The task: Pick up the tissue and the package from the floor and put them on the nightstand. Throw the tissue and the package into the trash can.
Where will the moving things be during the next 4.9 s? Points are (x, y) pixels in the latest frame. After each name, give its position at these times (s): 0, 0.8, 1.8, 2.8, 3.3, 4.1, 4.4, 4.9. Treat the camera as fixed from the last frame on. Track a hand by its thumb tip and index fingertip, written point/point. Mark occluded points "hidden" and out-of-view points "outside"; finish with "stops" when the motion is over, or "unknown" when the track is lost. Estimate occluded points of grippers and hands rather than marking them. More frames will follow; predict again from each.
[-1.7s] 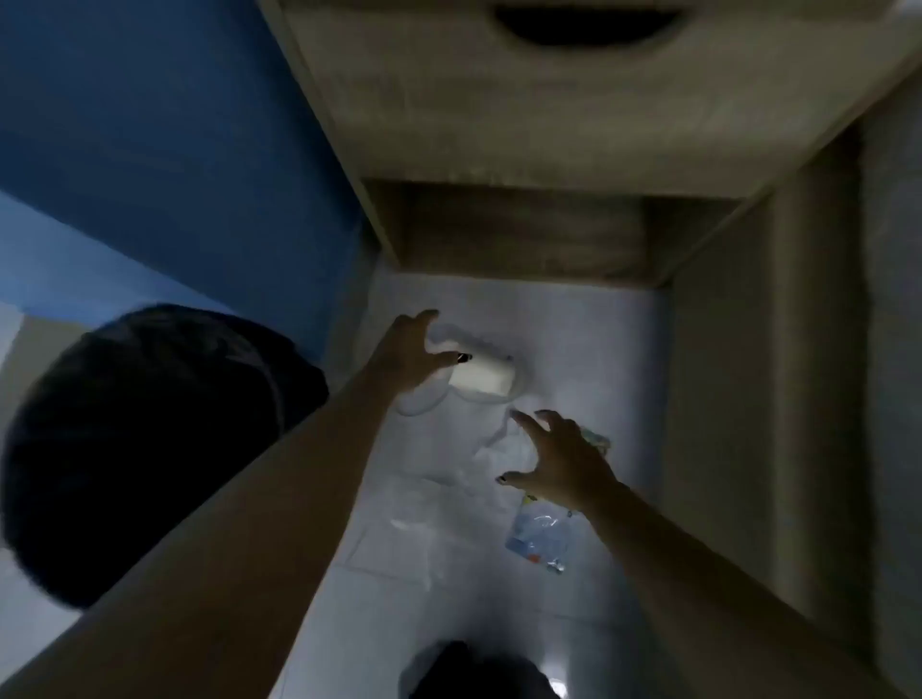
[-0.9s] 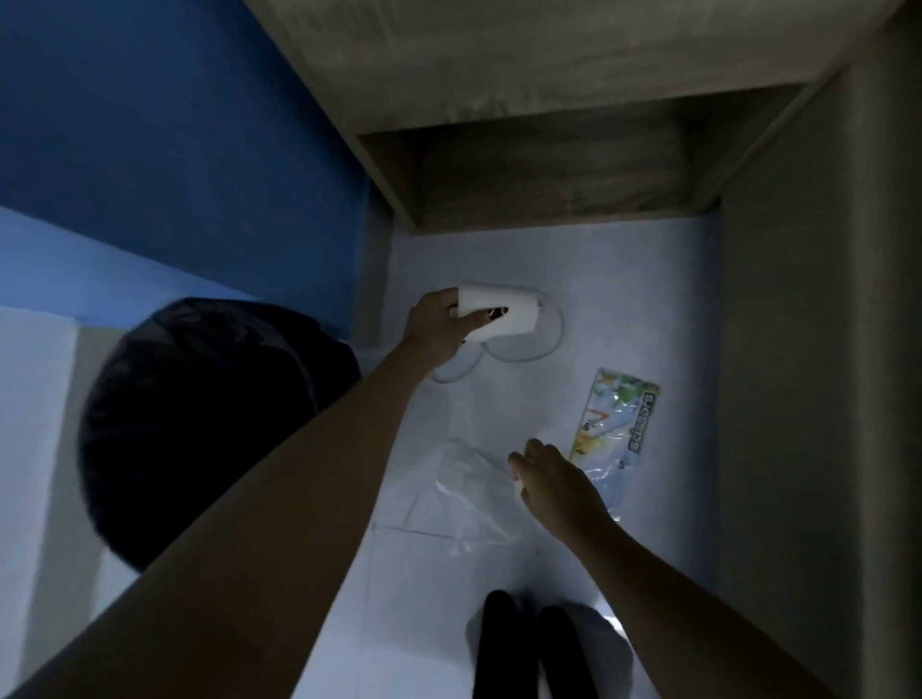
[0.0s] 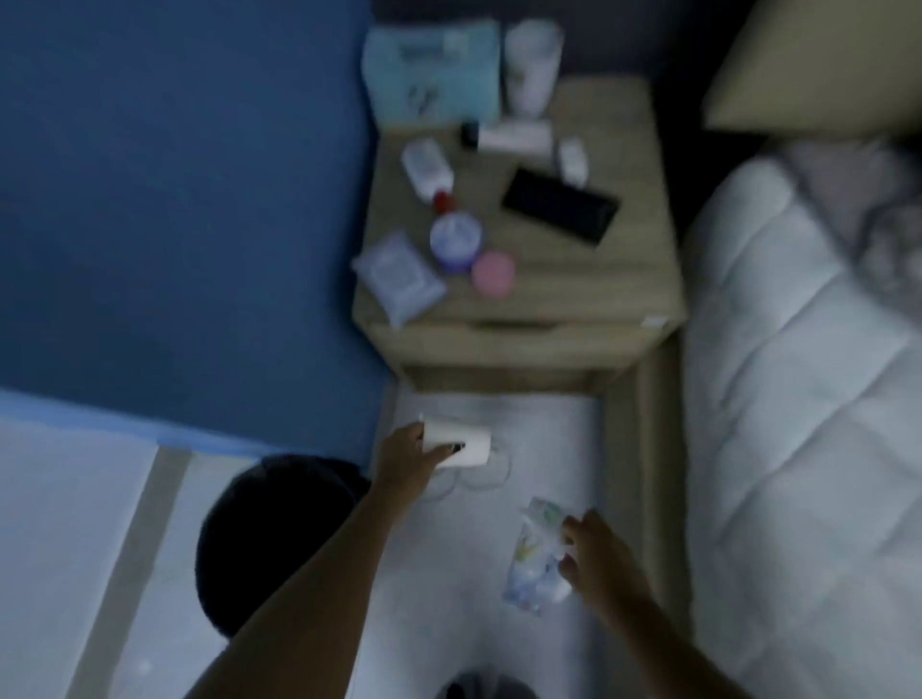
white paper cup: (457, 444) (492, 129) hidden (487, 143) stops
crumpled white tissue: (553, 579) (553, 143) hidden (543, 240) stops
colorful plastic package: (536, 555) (536, 555) (536, 555) (585, 584) (691, 306) (584, 192) (580, 201) (578, 182)
white charging cable: (473, 473) (473, 473) (473, 473) (466, 510) (526, 124) (480, 130) (474, 129) (465, 125)
left hand: (459, 447)/(438, 443) (480, 113)/(463, 130) (494, 470)/(464, 424) (473, 468)/(480, 466) (480, 85)/(469, 83) (437, 85)/(431, 71) (435, 80)/(428, 64) (430, 70)/(435, 75)
right hand: (562, 562)/(563, 542) (564, 132)/(577, 131) (542, 528)/(582, 515) (588, 540)/(609, 526) (756, 194)/(772, 186) (573, 95)/(596, 107) (566, 108)/(600, 84) (544, 78)/(544, 66)

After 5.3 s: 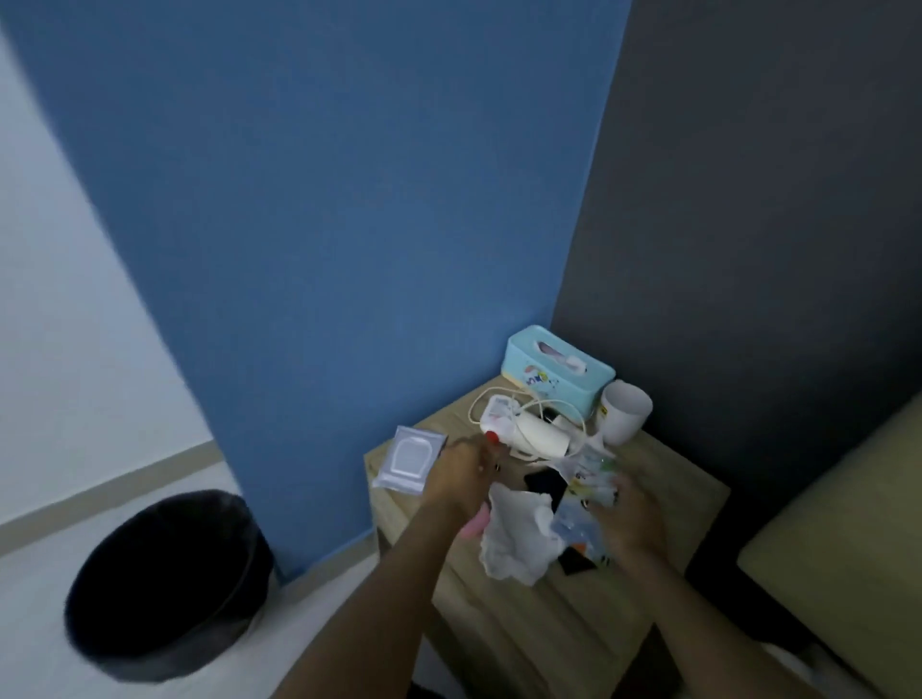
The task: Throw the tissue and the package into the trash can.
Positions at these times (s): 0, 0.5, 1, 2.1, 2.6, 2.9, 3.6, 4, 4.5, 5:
crumpled white tissue: (519, 535) (519, 535) (519, 535) (557, 492) (556, 492) (544, 462) (229, 532) (67, 625) (151, 581) (154, 591)
colorful plastic package: (585, 504) (601, 515) (595, 507) (601, 504) (609, 507) (623, 481) (397, 545) (186, 595) (206, 576) (188, 591)
left hand: (489, 459)/(489, 455) (467, 540)/(455, 518) (487, 509)/(476, 486) (565, 474)/(568, 446) (552, 471)/(548, 454) (511, 439)/(506, 419) (182, 538)/(185, 557) (5, 611)/(14, 621) (130, 576)/(127, 581) (160, 589)/(150, 590)
right hand: (590, 501)/(606, 486) (597, 566)/(615, 542) (606, 540)/(630, 527) (609, 497)/(626, 496) (618, 501)/(629, 503) (625, 477)/(637, 475) (372, 529)/(387, 505) (161, 584)/(194, 560) (186, 564)/(205, 555) (184, 581)/(203, 571)

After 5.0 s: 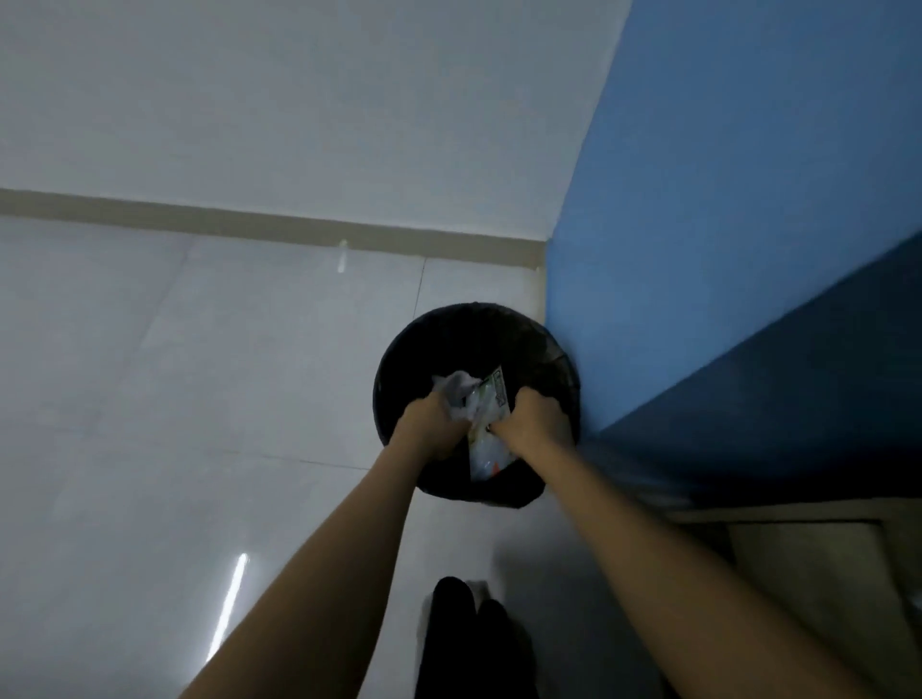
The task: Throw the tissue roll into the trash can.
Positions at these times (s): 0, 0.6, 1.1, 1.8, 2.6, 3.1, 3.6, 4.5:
white paper cup: outside outside outside outside outside outside outside (512, 393)
crumpled white tissue: (458, 395) (463, 413) stops
left hand: (472, 412)/(458, 396) outside outside outside outside outside outside (392, 382)/(363, 346)
right hand: (494, 417)/(512, 413) outside outside outside outside unknown

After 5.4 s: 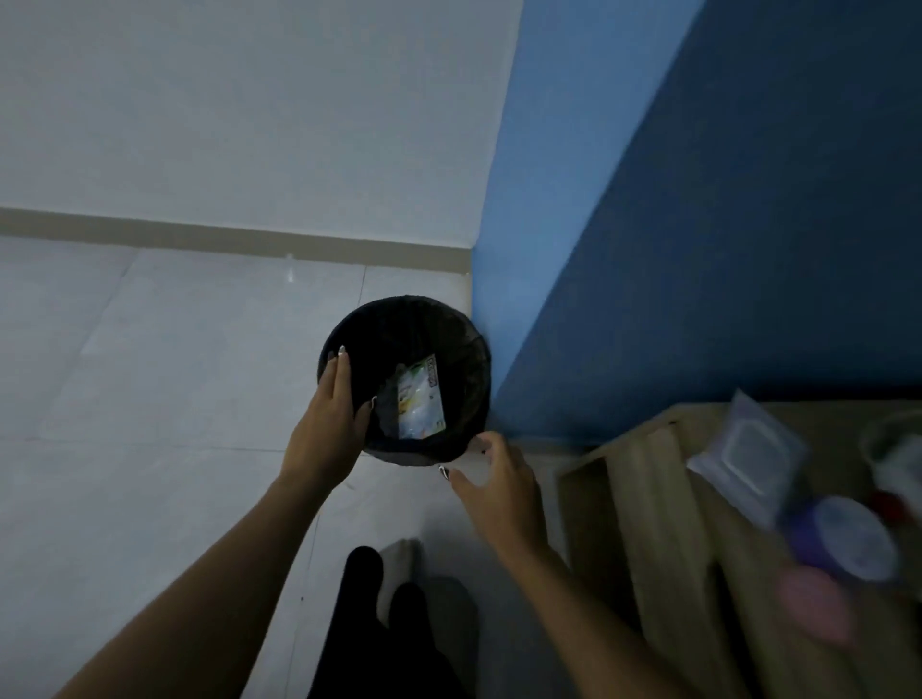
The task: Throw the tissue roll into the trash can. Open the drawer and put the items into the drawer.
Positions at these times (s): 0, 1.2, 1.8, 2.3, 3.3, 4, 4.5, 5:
pack of wet wipes: (749, 458) (749, 458) (749, 458) (749, 458) (756, 445) (596, 511) (549, 515) (564, 557)
wooden drawer: (677, 576) outside outside outside (646, 662) (635, 667) (652, 666) (628, 673)
left hand: (369, 398)/(341, 350) (743, 617)/(698, 533) (729, 629)/(696, 530) (578, 638)/(545, 541) (553, 473)/(520, 421) (530, 471)/(512, 424) (531, 479)/(507, 424) (525, 472)/(513, 426)
right hand: (446, 467)/(475, 436) outside outside outside (753, 469)/(812, 438) (565, 571)/(601, 497) (522, 563)/(537, 503) (788, 627)/(801, 587)

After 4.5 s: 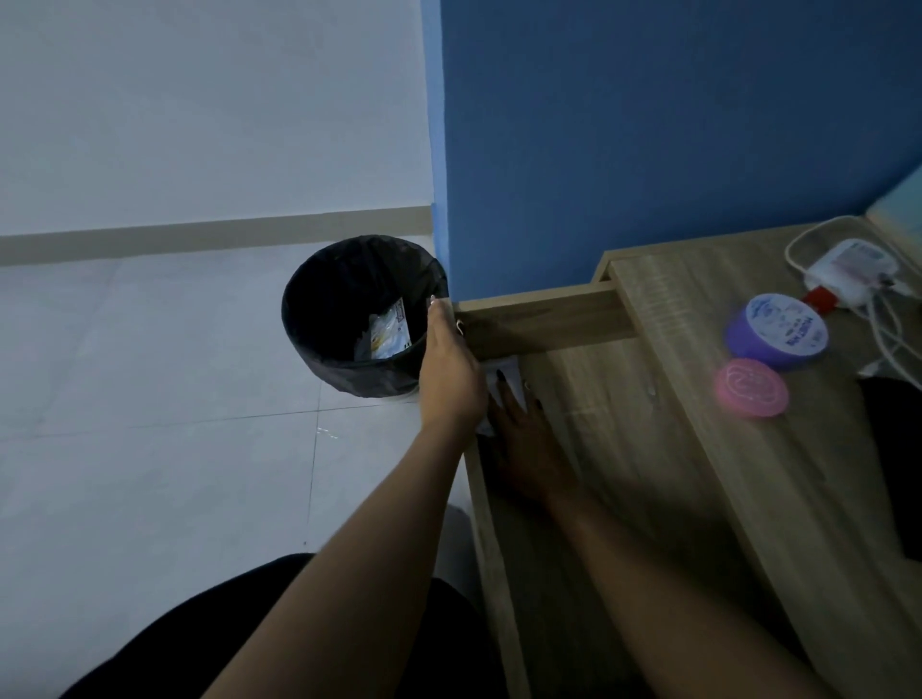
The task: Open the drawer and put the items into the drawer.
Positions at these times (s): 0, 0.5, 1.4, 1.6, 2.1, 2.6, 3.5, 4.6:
black wallet: (897, 461) (897, 461) (820, 507) (620, 499) (514, 507) (520, 524) stops
purple jar: (778, 331) (778, 331) (778, 331) (778, 331) (778, 331) (778, 331) (693, 286) (543, 367)
wooden drawer: (605, 497) (590, 514) (599, 521) (599, 523) (611, 511) (602, 523) (611, 508) (591, 495)
left hand: (465, 342)/(433, 294) (452, 329)/(438, 294) (455, 333)/(442, 296) (456, 333)/(448, 300) (451, 341)/(448, 310) (454, 338)/(441, 298) (458, 334)/(447, 296) (456, 344)/(438, 294)
right hand: (479, 438)/(486, 382) (685, 386)/(693, 349) (783, 537)/(876, 462) (598, 548)/(645, 461) (503, 513)/(498, 474) (530, 475)/(539, 421) (672, 293)/(699, 253) (521, 377)/(530, 362)

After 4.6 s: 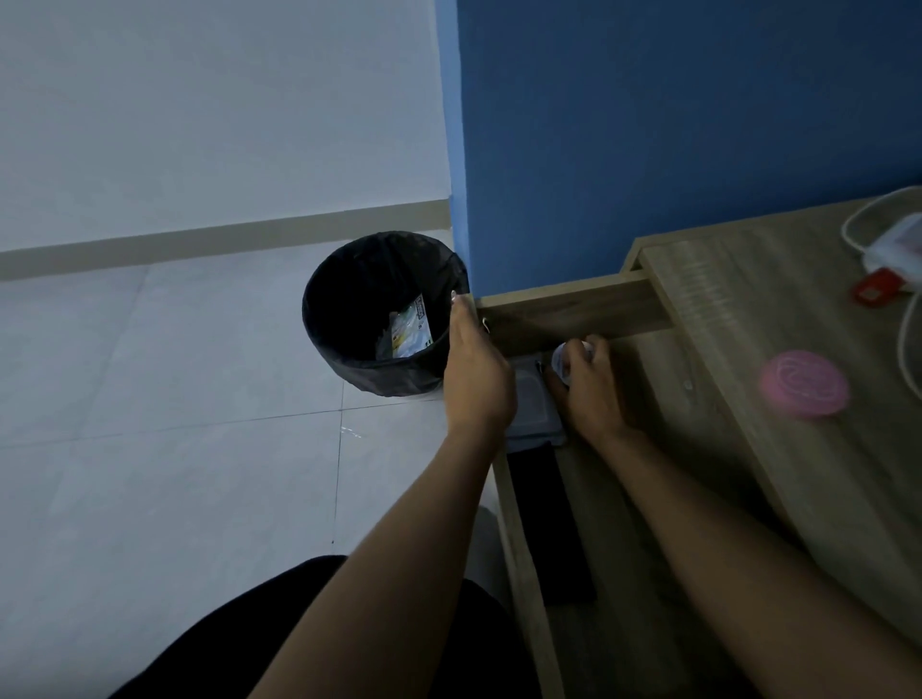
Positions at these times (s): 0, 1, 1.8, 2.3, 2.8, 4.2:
round pink tin: (804, 385) (798, 383) (602, 426) (582, 442) (610, 450) hidden
wooden drawer: (627, 497) (648, 517) (652, 521) (658, 514) (647, 521) (718, 447)
left hand: (479, 341)/(459, 289) (479, 339)/(464, 289) (477, 332)/(462, 290) (478, 333)/(463, 289) (476, 326)/(460, 288) (728, 263)/(651, 276)
right hand: (547, 372)/(556, 357) (770, 376)/(789, 336) (586, 432)/(608, 387) (569, 443)/(596, 413) (825, 383)/(822, 343) (806, 395)/(803, 350)

